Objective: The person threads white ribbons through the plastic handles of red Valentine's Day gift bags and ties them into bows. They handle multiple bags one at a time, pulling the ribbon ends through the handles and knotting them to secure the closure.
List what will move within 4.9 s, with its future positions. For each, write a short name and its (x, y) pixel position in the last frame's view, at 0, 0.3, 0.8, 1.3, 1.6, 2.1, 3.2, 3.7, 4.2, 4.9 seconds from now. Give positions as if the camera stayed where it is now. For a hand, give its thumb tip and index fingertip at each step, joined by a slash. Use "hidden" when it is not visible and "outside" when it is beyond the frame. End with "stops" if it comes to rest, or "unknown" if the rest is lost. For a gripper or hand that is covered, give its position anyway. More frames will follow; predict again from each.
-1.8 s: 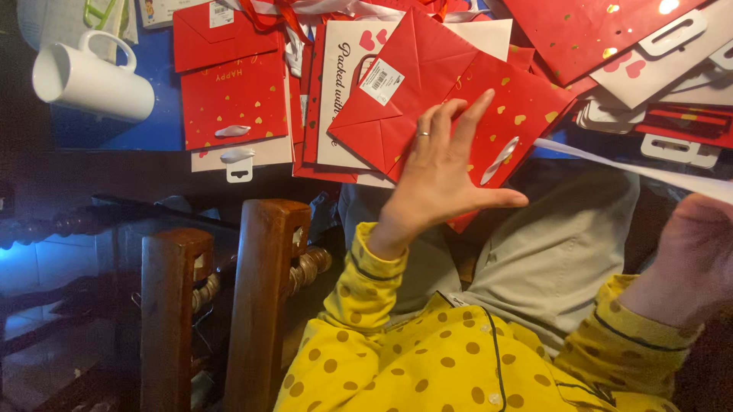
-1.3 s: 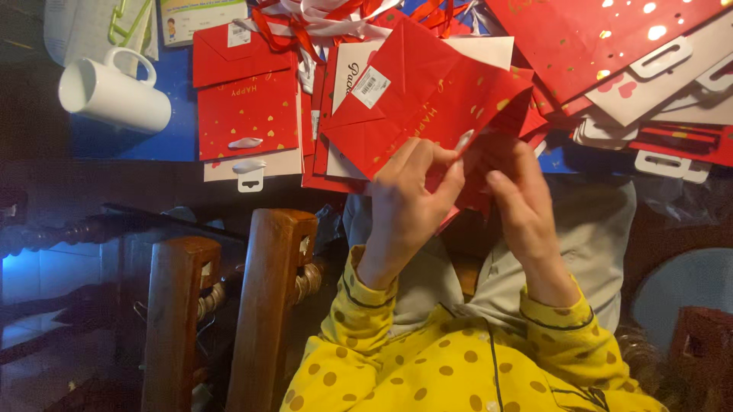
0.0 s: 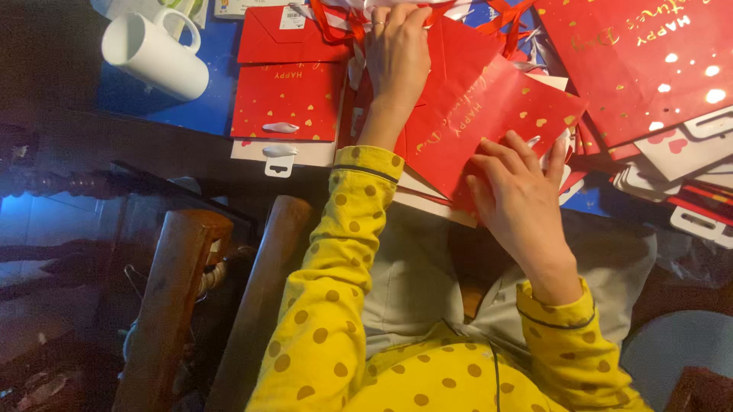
red gift bag with gold hearts and barcode sticker: (472, 114) (476, 120) (396, 137) stops
red Happy Valentine's Day gift bag with white hang tab: (641, 59) (641, 59) (641, 59) (641, 59) (641, 59) (645, 78) (487, 129) (478, 142) (481, 148) (483, 152)
white ribbon: hidden hidden (438, 165) (474, 201) (564, 237) (527, 249) (525, 248) (494, 253) (498, 258) (504, 195)
right hand: (474, 176)/(478, 154) (495, 184)/(489, 174) (570, 180)/(553, 159) (656, 211)/(641, 195) outside/(707, 234) (654, 246)/(635, 254) (563, 228)/(565, 224) (520, 201)/(524, 197) (518, 206)/(524, 203) (541, 215)/(544, 208)

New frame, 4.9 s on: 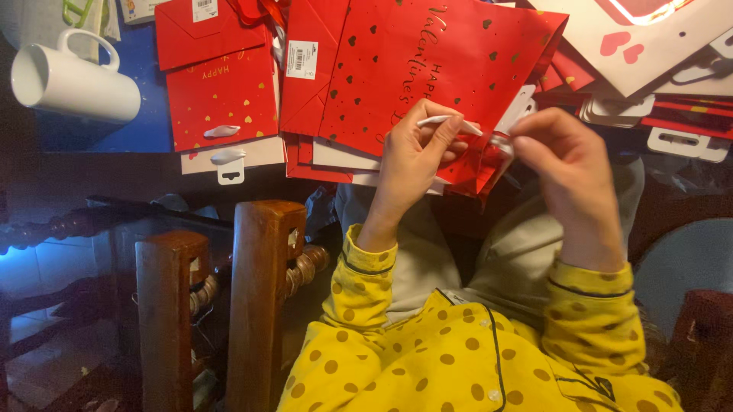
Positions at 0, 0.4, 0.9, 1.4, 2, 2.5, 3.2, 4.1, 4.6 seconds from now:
red Happy Valentine's Day gift bag with white hang tab: (435, 82) (435, 85) (445, 85) (445, 87) (443, 90) (448, 87) (436, 87) (427, 89) (442, 116)
white ribbon: (472, 128) (477, 129) (479, 137) (508, 165) (438, 137) (438, 127) (431, 80) (436, 88) (442, 97)
left hand: (457, 118)/(461, 122) (459, 120)/(460, 125) (453, 118)/(455, 125) (449, 122)/(447, 131) (397, 118)/(397, 122) (361, 94)/(375, 77) (495, 97)/(502, 77) (483, 113)/(498, 88) (431, 83)/(441, 50)
right hand: (515, 141)/(518, 132) (516, 159)/(536, 134) (529, 174)/(554, 140) (593, 183)/(586, 178) (482, 173)/(499, 137) (484, 175)/(490, 140) (495, 169)/(535, 117) (517, 113)/(525, 72) (524, 113)/(528, 108)

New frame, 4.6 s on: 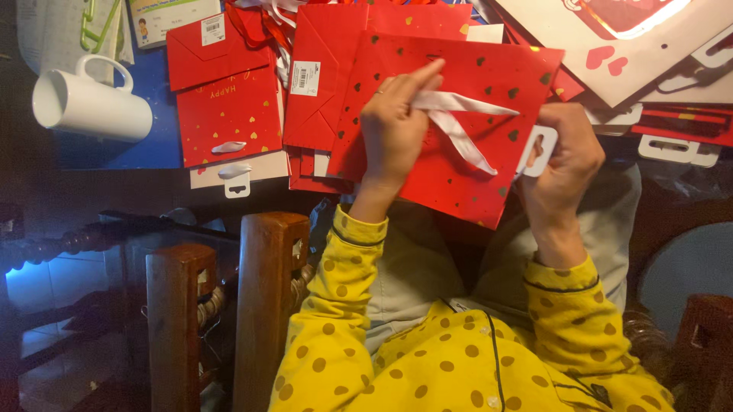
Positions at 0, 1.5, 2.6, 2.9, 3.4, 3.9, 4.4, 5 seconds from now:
red gift bag with gold hearts and barcode sticker: (321, 80) (321, 80) (321, 80) (321, 80) (321, 80) (321, 80) (444, 39) (452, 40)
red Happy Valentine's Day gift bag with white hang tab: (441, 124) (436, 119) (433, 81) (423, 86) (426, 91) (366, 107) (361, 101) (359, 94)
white ribbon: (441, 105) (497, 106) (484, 107) (489, 128) (489, 128) (422, 124) (413, 101) (417, 90)
left hand: (430, 91)/(438, 60) (483, 155)/(465, 135) (487, 153)/(473, 139) (500, 161)/(463, 100) (489, 173)/(446, 115) (456, 178)/(398, 107) (447, 174)/(411, 100) (437, 142)/(423, 126)
right hand: (522, 119)/(526, 113) (571, 153)/(566, 151) (507, 163)/(504, 134) (529, 159)/(546, 117) (505, 151)/(532, 106) (479, 135)/(500, 81) (476, 129)/(493, 74) (526, 152)/(531, 109)

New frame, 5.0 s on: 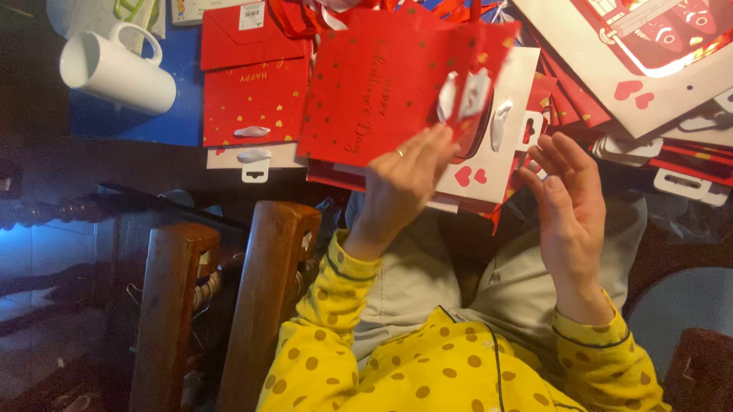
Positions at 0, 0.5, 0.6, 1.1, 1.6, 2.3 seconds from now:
red gift bag with gold hearts and barcode sticker: (490, 51) (526, 81) (527, 80) (549, 77) (514, 69) (516, 65)
red Happy Valentine's Day gift bag with white hang tab: (387, 94) (410, 106) (409, 105) (426, 117) (395, 113) (396, 104)
white ribbon: (447, 97) (477, 112) (476, 110) (487, 125) (450, 116) (458, 106)
stack of white and red gift bags: (481, 160) (481, 160) (481, 160) (475, 212) (449, 207) (450, 193)
left hand: (460, 153)/(447, 135) (448, 207)/(473, 146) (447, 209)/(467, 146) (455, 204)/(466, 164) (412, 184)/(439, 153) (430, 183)/(450, 140)
right hand: (550, 174)/(559, 132) (547, 212)/(570, 162) (546, 212)/(569, 163) (526, 164)/(501, 132) (475, 162)/(468, 145) (492, 169)/(487, 148)

